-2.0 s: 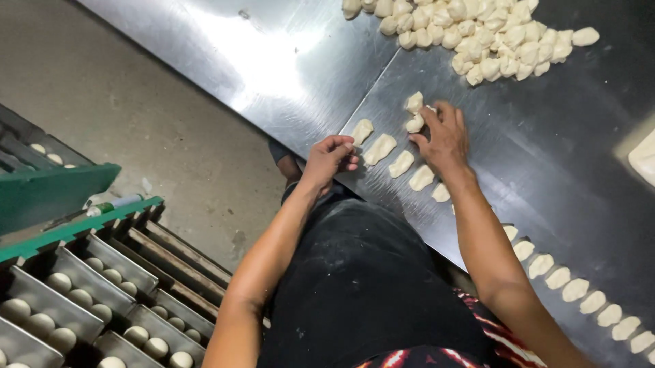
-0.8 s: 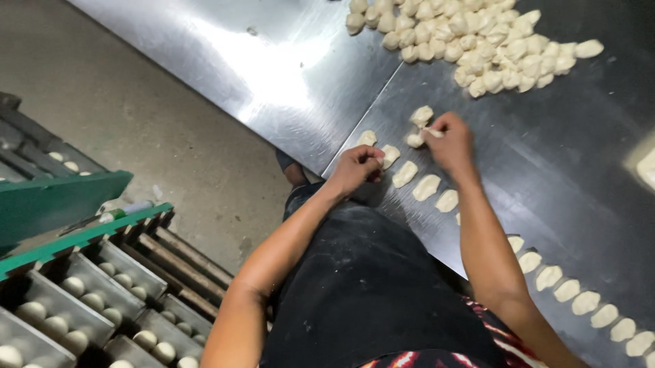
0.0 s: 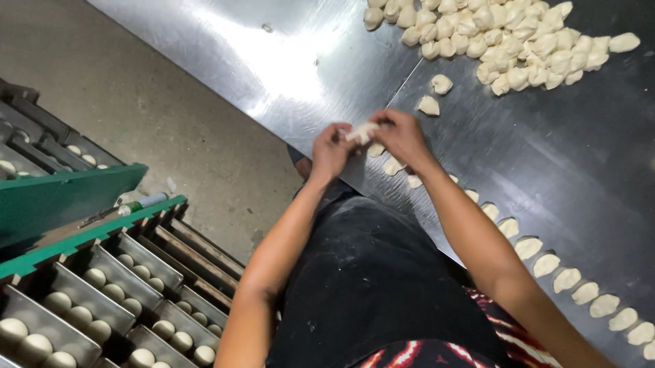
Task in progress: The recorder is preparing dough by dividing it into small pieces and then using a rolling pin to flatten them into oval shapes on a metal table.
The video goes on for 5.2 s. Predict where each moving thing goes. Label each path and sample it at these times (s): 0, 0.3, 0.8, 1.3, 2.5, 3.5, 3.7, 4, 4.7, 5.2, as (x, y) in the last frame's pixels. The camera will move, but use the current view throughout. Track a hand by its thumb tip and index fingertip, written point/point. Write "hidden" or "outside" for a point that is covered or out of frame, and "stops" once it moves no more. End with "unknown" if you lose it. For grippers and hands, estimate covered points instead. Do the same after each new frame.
small dough piece: (361, 133) (349, 117) stops
small dough piece: (429, 105) (429, 105) (384, 113) (341, 121) (324, 95) stops
small dough piece: (441, 84) (441, 84) (441, 84) (441, 84) (441, 84) (434, 85) (378, 108) (320, 110) (288, 74) (289, 76)
small dough piece: hidden hidden hidden hidden hidden (376, 15) (376, 15) (376, 15) (376, 15) (287, 90)
left hand: (360, 140)/(356, 130) (342, 130)/(339, 130) (342, 147)/(337, 131) (334, 121)/(333, 115) (324, 130)/(328, 119) (309, 135)/(304, 123) (326, 135)/(321, 121) (312, 117)/(313, 110) (282, 102)/(268, 79) (246, 82)/(250, 72)
right hand: (370, 133)/(371, 123) (356, 112)/(352, 103) (407, 110)/(411, 101) (343, 128)/(333, 115) (355, 93)/(352, 84) (430, 96)/(432, 75) (371, 120)/(372, 101) (313, 113)/(306, 102) (293, 90)/(278, 61) (263, 84)/(258, 72)

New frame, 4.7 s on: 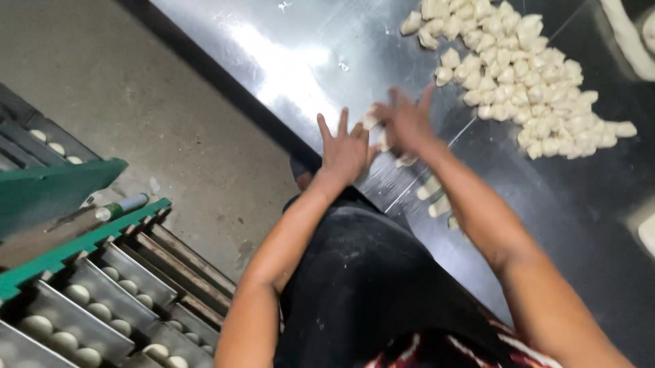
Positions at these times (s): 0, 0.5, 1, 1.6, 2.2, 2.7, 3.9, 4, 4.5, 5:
small dough piece: (443, 76) (362, 132) (353, 103) stops
small dough piece: hidden hidden hidden hidden (414, 9) (414, 9) (303, 51) (297, 46) stops
small dough piece: hidden hidden hidden hidden hidden hidden outside outside outside (267, 4)
left hand: (377, 152)/(364, 127) (341, 127)/(341, 116) (347, 112)/(345, 105) (344, 131)/(340, 117) (332, 83)/(327, 75) (336, 103)/(326, 69) (306, 72)/(291, 44) (293, 52)/(286, 43) (261, 3)/outside (257, 20)/(253, 3)
right hand: (382, 139)/(374, 111) (362, 133)/(360, 121) (363, 95)/(364, 89) (427, 56)/(428, 59) (337, 69)/(338, 62) (357, 70)/(345, 57) (321, 47)/(309, 37) outside outside (280, 16)/outside

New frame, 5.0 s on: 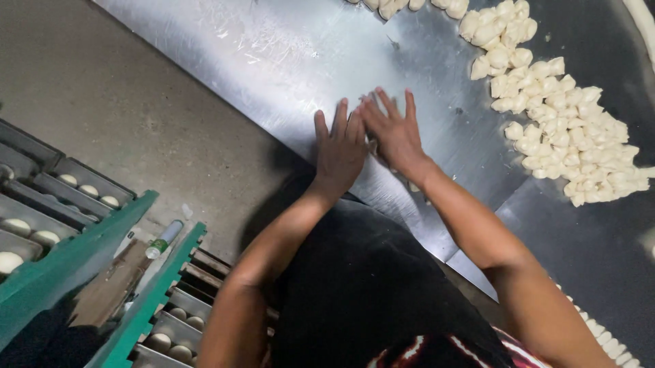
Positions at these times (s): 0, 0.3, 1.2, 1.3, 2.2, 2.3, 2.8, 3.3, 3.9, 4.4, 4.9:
small dough piece: hidden hidden hidden hidden (426, 7) (396, 33) (322, 95) (303, 76) (306, 67) stops
small dough piece: hidden hidden hidden hidden hidden hidden (359, 26) (359, 26) (317, 43) (272, 44) (274, 39)
left hand: (357, 140)/(351, 123) (363, 151)/(355, 131) (333, 108)/(330, 100) (327, 104)/(320, 101) (308, 97)/(308, 87) (318, 93)/(318, 77) (326, 104)/(324, 89) (293, 94)/(291, 71) (285, 67)/(285, 52) (271, 78)/(263, 45) (263, 73)/(254, 51)
right hand: (377, 132)/(361, 108) (428, 97)/(426, 82) (352, 84)/(351, 79) (347, 87)/(342, 75) (425, 12)/outside (389, 34)/(403, 20) (335, 101)/(328, 88) (309, 73)/(303, 59) (315, 50)/(316, 31) (276, 59)/(264, 31) outside

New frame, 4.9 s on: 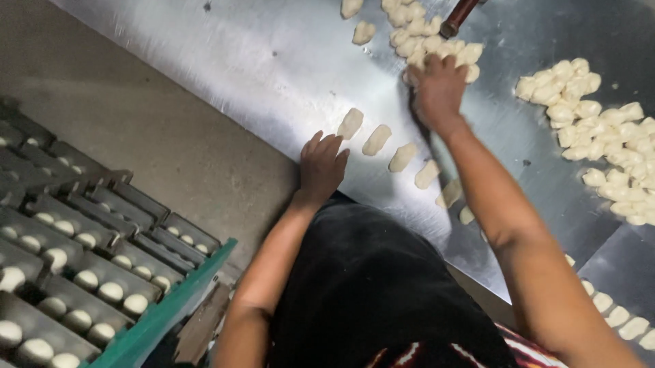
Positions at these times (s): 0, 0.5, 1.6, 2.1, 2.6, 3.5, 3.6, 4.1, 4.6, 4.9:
small dough piece: (413, 74) (333, 120) (321, 103) stops
small dough piece: hidden (359, 33) (300, 75) (298, 94) (299, 87) stops
small dough piece: hidden hidden (393, 67) (393, 67) (343, 66) (266, 66) (269, 74) stops
small dough piece: (351, 7) (351, 7) (351, 7) (351, 7) (351, 7) (351, 7) (351, 7) (295, 35) (244, 61) (237, 48)
left hand: (347, 156)/(340, 140) (327, 122)/(324, 116) (292, 96)/(284, 74) (282, 111)/(278, 92) (270, 107)/(259, 91) (254, 77)/(253, 75) (250, 83)/(250, 80) (236, 90)/(233, 82) (226, 58)/(225, 50) (212, 57)/(213, 52)
right hand: (422, 83)/(409, 68) (334, 115)/(330, 110) (303, 64)/(301, 56) (298, 90)/(286, 72) (376, 82)/(368, 65) (263, 60)/(256, 48) (262, 61)/(257, 48) (331, 18)/outside (227, 44)/(225, 37) (223, 30)/(210, 12)

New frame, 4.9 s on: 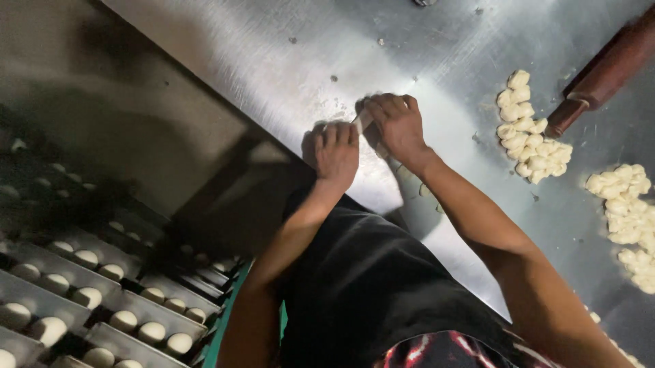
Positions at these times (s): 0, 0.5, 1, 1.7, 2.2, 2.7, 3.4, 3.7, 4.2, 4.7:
small dough piece: hidden hidden (475, 156) (338, 103) stops
handful of dough lumps: hidden hidden hidden (573, 155) (575, 159) (562, 153) (450, 75) (440, 77) stops
small dough piece: hidden hidden hidden hidden hidden hidden hidden (412, 112) (318, 79) (315, 71)
left hand: (353, 138)/(348, 130) (363, 149)/(358, 125) (395, 163)/(394, 150) (333, 119)/(331, 111) (325, 129)/(322, 119) (357, 147)/(355, 139) (320, 125)/(319, 119) (346, 130)/(345, 115) (310, 90)/(310, 84) (319, 109)/(306, 86)
right hand: (377, 121)/(369, 102) (444, 131)/(447, 118) (486, 155)/(494, 148) (352, 115)/(350, 99) (540, 144)/(548, 134) (546, 148)/(552, 152) (484, 93)/(491, 86) (430, 102)/(421, 97) (324, 71)/(329, 65) (333, 91)/(321, 67)

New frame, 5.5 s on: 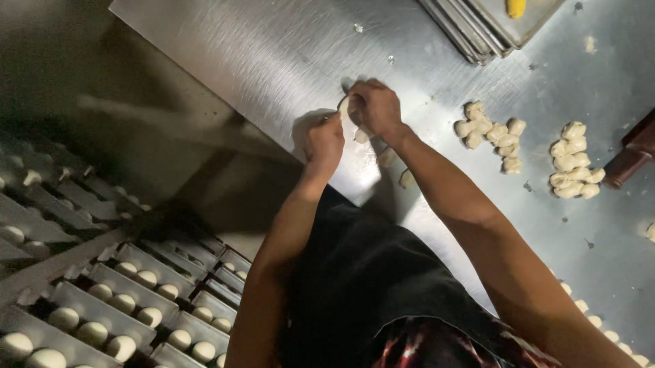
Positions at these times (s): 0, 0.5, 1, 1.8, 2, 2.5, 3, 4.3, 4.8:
small dough piece: (474, 109) (474, 109) (425, 116) (344, 127) (323, 92) (317, 71) (320, 77) stops
small dough piece: hidden hidden hidden (461, 126) (461, 126) (461, 126) hidden (287, 43) (297, 49)
left hand: (341, 120)/(339, 115) (341, 129)/(333, 113) (351, 137)/(350, 126) (336, 135)/(336, 128) (314, 98)/(312, 97) (314, 116)/(315, 89) (328, 115)/(327, 105) (287, 98)/(281, 68) (297, 100)/(298, 90)
right hand: (354, 102)/(353, 90) (390, 109)/(396, 92) (482, 101)/(485, 88) (348, 135)/(344, 122) (324, 88)/(322, 78) (324, 95)/(321, 63) (448, 130)/(450, 114) (293, 79)/(289, 47) (460, 128)/(483, 125)

